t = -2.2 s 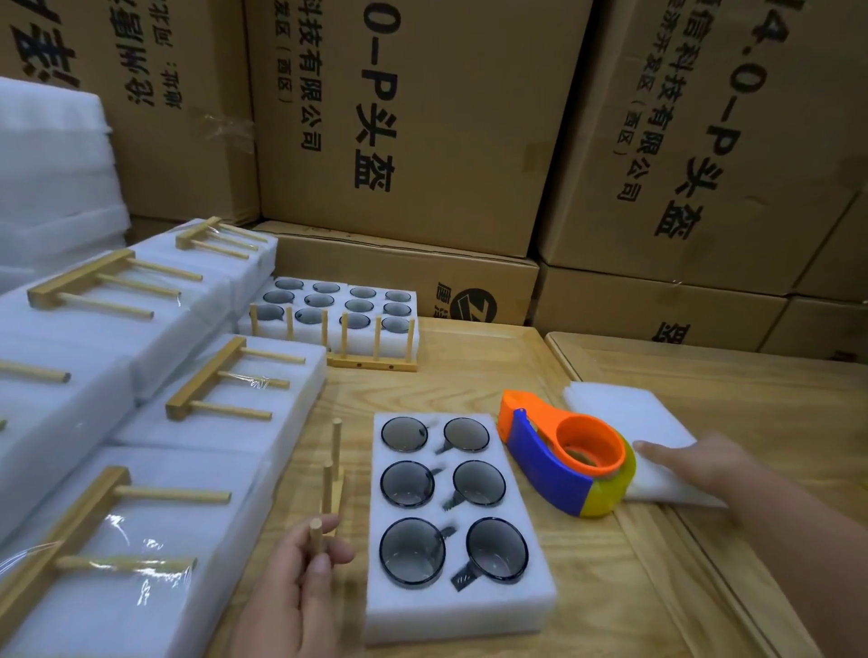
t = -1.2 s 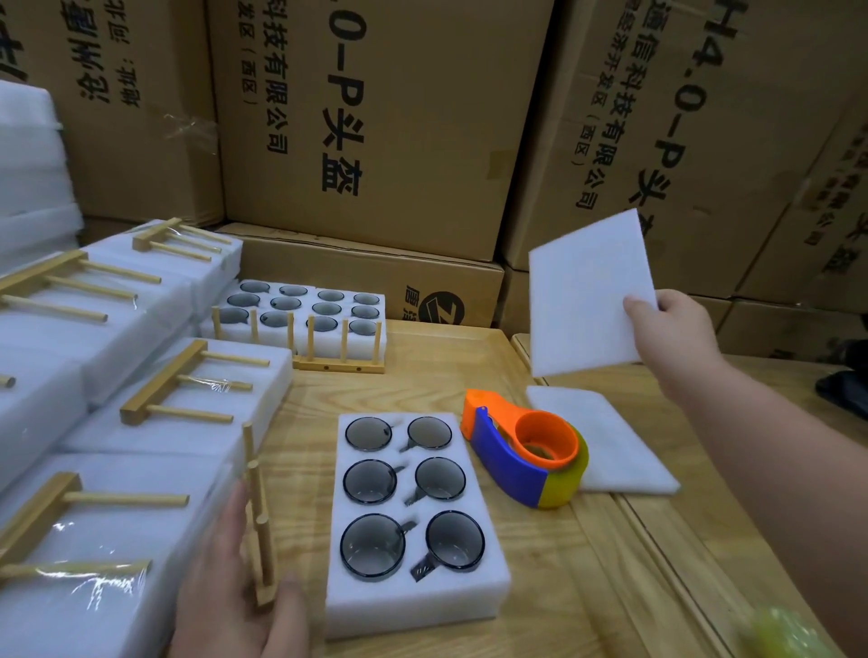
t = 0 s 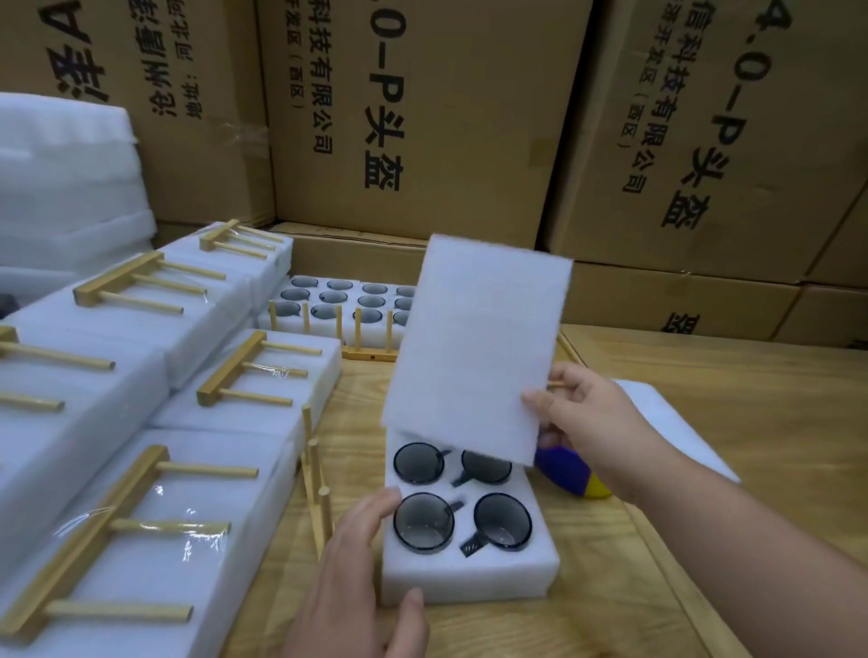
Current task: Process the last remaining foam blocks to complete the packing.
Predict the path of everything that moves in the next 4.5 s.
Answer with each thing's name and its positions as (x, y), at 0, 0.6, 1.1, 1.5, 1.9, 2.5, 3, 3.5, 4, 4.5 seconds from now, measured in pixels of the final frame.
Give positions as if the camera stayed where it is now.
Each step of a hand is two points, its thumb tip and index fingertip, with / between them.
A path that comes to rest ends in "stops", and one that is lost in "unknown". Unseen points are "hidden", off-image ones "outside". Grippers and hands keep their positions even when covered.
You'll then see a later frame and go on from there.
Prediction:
white foam cover sheet: (477, 347) (471, 462) (463, 468) (464, 467) (463, 468) (465, 474) (458, 472) (465, 475) stops
wooden three-peg rack: (317, 491) (317, 491) (317, 491) (317, 491) (317, 491) (317, 491) (317, 491) (317, 491) (323, 476) (383, 377)
left hand: (413, 609)/(409, 498) (415, 557)/(377, 468) (407, 551)/(381, 466) (401, 508)/(388, 454) (400, 502)/(385, 450) (404, 515)/(392, 450) (406, 515)/(425, 467) (410, 520)/(438, 491) (354, 512)/(320, 470) (397, 408)/(418, 409)
right hand: (524, 395)/(516, 381) (527, 468)/(525, 480) (518, 443)/(493, 433) (516, 430)/(493, 425) (516, 439)/(499, 431) (516, 459)/(515, 433) (478, 434)/(474, 391) (413, 443)/(411, 399) (414, 442)/(413, 399) (442, 424)/(428, 386)

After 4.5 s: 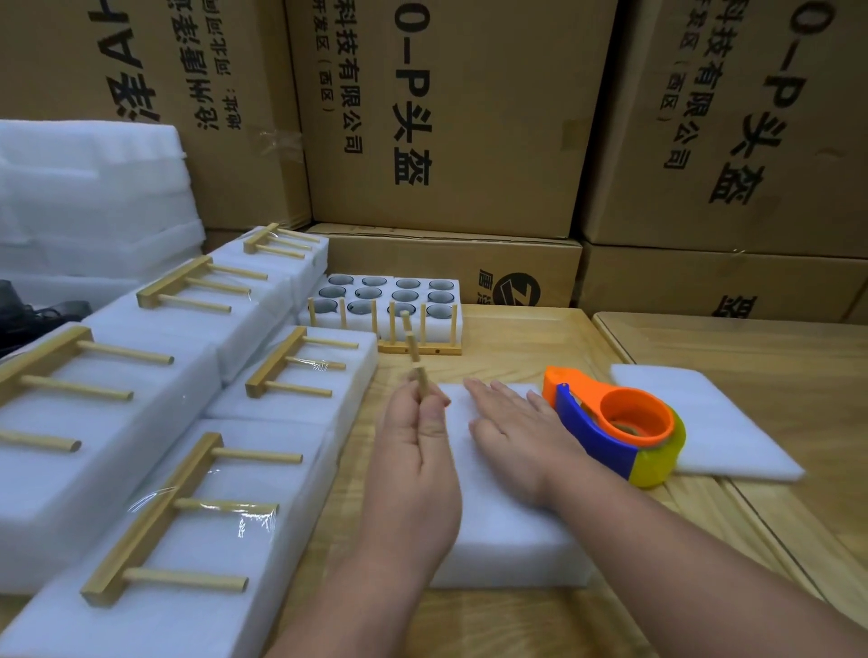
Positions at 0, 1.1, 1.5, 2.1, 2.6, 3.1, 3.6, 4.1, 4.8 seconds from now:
white foam cover sheet: (499, 461) (499, 461) (499, 461) (504, 464) (500, 466) (499, 468) (502, 467) (512, 471) (525, 470)
foam block holding six glass cups: (500, 491) (500, 491) (500, 491) (506, 489) (501, 494) (500, 494) (502, 493) (514, 497) (526, 498)
wooden three-peg rack: (415, 364) (489, 432) (494, 435) (493, 438) (494, 442) (492, 442) (495, 442) (504, 445) (515, 445)
orange and blue tape dispenser: (614, 425) (614, 425) (614, 425) (614, 425) (614, 425) (600, 415) (641, 341) (640, 389) (657, 378)
left hand: (430, 395)/(450, 396) (518, 460)/(521, 430) (523, 466)/(472, 385) (427, 457)/(446, 423) (423, 441)/(452, 422) (421, 434)/(445, 426) (424, 433)/(451, 431) (427, 442)/(455, 429) (440, 454)/(464, 432)
right hand: (477, 413)/(461, 375) (560, 431)/(534, 406) (549, 438)/(538, 427) (561, 430)/(547, 406) (573, 441)/(546, 430) (579, 450)/(606, 437) (644, 348)/(629, 343) (650, 391)/(630, 380) (686, 358)/(647, 380)

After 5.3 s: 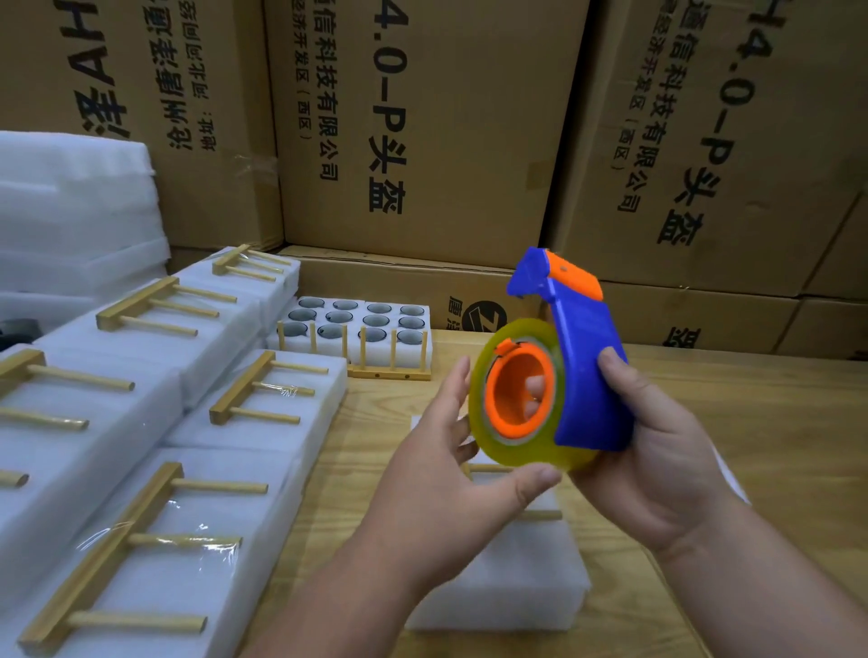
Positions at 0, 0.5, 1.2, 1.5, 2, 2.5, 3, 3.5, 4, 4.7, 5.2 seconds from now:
orange and blue tape dispenser: (553, 366) (531, 375) (535, 402) (531, 417) (516, 424) (500, 435) (502, 405) (557, 384) (632, 417) (570, 367) (460, 355)
left hand: (570, 487)/(473, 346) (487, 458)/(420, 330) (484, 444)/(495, 391) (470, 425)/(478, 367) (464, 418)/(469, 418) (463, 462)/(481, 390) (463, 415)/(460, 417) (411, 371)/(407, 373) (406, 405)/(400, 414) (384, 446)/(402, 463) (381, 480)/(388, 511)
right hand: (595, 352)/(540, 350) (536, 428)/(512, 402) (544, 471)/(529, 422) (543, 474)/(527, 432) (533, 483)/(520, 445) (531, 496)/(510, 459) (519, 468)/(510, 437) (584, 443)/(572, 421) (671, 430)/(650, 400) (515, 312)/(567, 339) (386, 323)/(448, 317)

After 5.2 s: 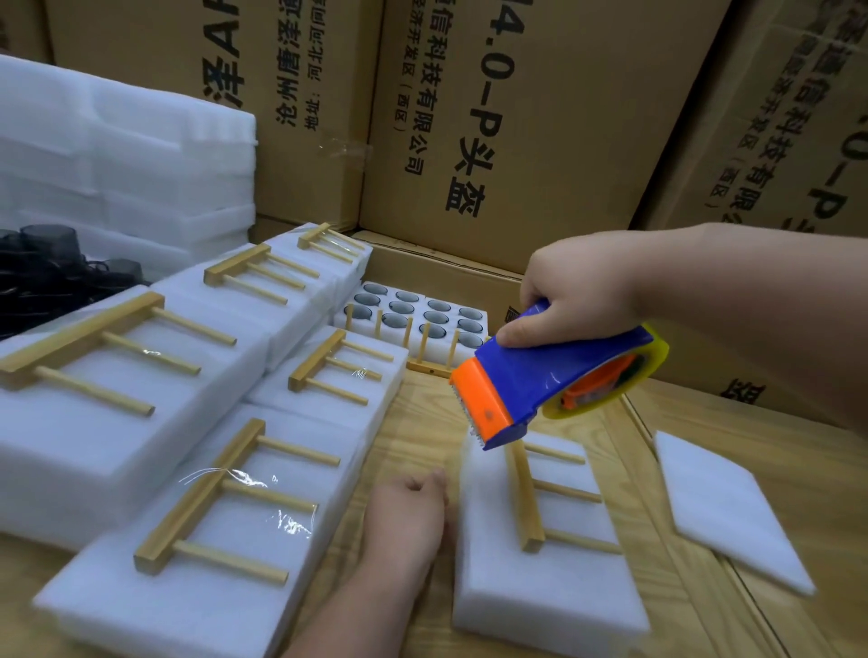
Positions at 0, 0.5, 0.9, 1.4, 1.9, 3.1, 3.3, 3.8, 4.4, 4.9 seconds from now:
orange and blue tape dispenser: (559, 373) (572, 382) (586, 401) (617, 446) (628, 471) (626, 478) (626, 477) (630, 474) (678, 489) (727, 517)
left hand: (437, 476)/(443, 508) (456, 481)/(442, 480) (445, 489)/(443, 477) (583, 508)/(484, 405) (591, 498)/(509, 378) (600, 536)/(529, 382) (597, 533)/(528, 381) (593, 516)/(535, 404) (589, 518)/(546, 430) (590, 520)/(549, 437)
right hand: (488, 328)/(546, 333) (502, 347)/(558, 350) (522, 362)/(575, 367) (565, 393)/(602, 412) (577, 414)/(589, 413) (637, 497)/(556, 416) (634, 492)/(551, 415) (641, 490)/(564, 403) (702, 507)/(627, 413) (750, 541)/(672, 439)

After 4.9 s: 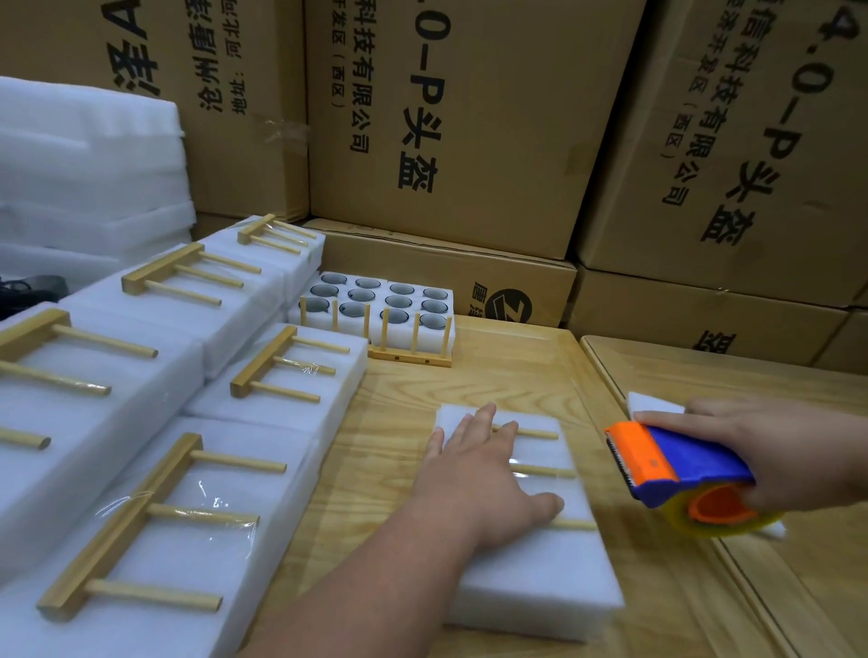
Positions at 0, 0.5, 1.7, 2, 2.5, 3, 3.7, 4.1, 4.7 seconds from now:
white foam cover sheet: (529, 490) (565, 501) (559, 500) (547, 496) (540, 498) (542, 502) (548, 502) (546, 500) (539, 500)
wooden three-peg rack: (529, 471) (536, 471) (496, 440) (491, 438) stops
orange and blue tape dispenser: (692, 475) (685, 508) (685, 518) (670, 523) (679, 540) (703, 575) (621, 444) (638, 452) (638, 465)
left hand: (555, 495)/(512, 413) (558, 492)/(522, 406) (592, 521)/(566, 430) (598, 527)/(566, 432) stops
right hand: (715, 496)/(634, 402) (713, 522)/(624, 435) (663, 476)/(692, 501) (616, 462)/(665, 491) (618, 459)/(653, 492) (635, 495)/(671, 528) (624, 435)/(652, 454) (610, 447)/(600, 457) (560, 463)/(556, 484)

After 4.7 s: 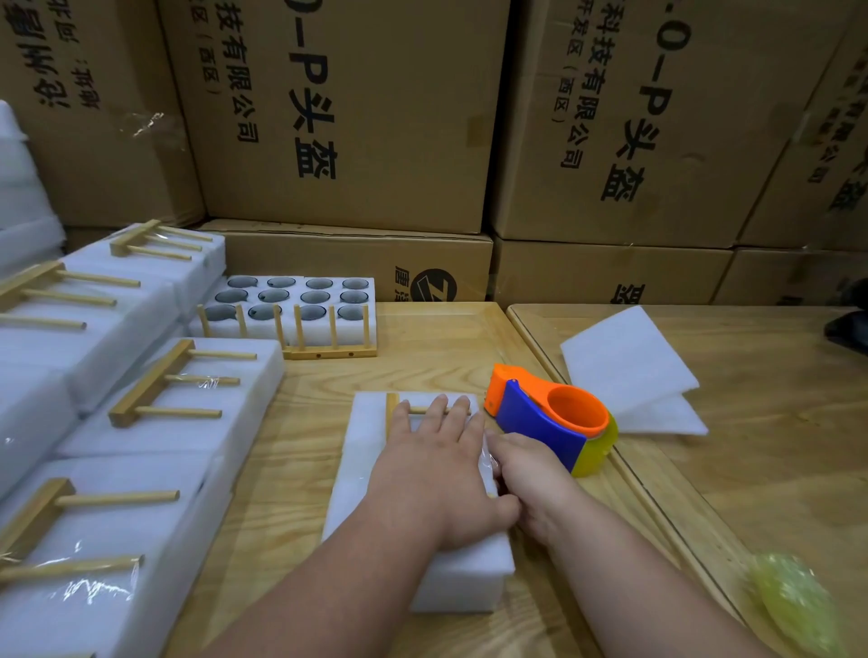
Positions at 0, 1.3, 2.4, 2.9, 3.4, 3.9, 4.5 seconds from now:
white foam cover sheet: (418, 478) (424, 481) (430, 459) (419, 453) (382, 444) (328, 335) (190, 323)
foam block holding six glass cups: (419, 506) (427, 508) (417, 485) (412, 482) (377, 473) (322, 365) (187, 353)
wooden three-peg rack: (403, 419) (404, 418) (433, 427) (413, 427) (387, 416) (323, 308) (195, 309)
left hand: (512, 491)/(479, 403) (497, 438)/(500, 387) (293, 460)/(345, 464) (304, 502)/(357, 472) (374, 462)/(323, 471) (287, 355)/(284, 374) (165, 324)/(164, 352)
right hand: (481, 433)/(478, 454) (487, 439)/(488, 437) (489, 445)/(476, 447) (480, 445)/(469, 447) (458, 444)/(461, 459) (461, 454)/(462, 466) (458, 456)/(459, 469)

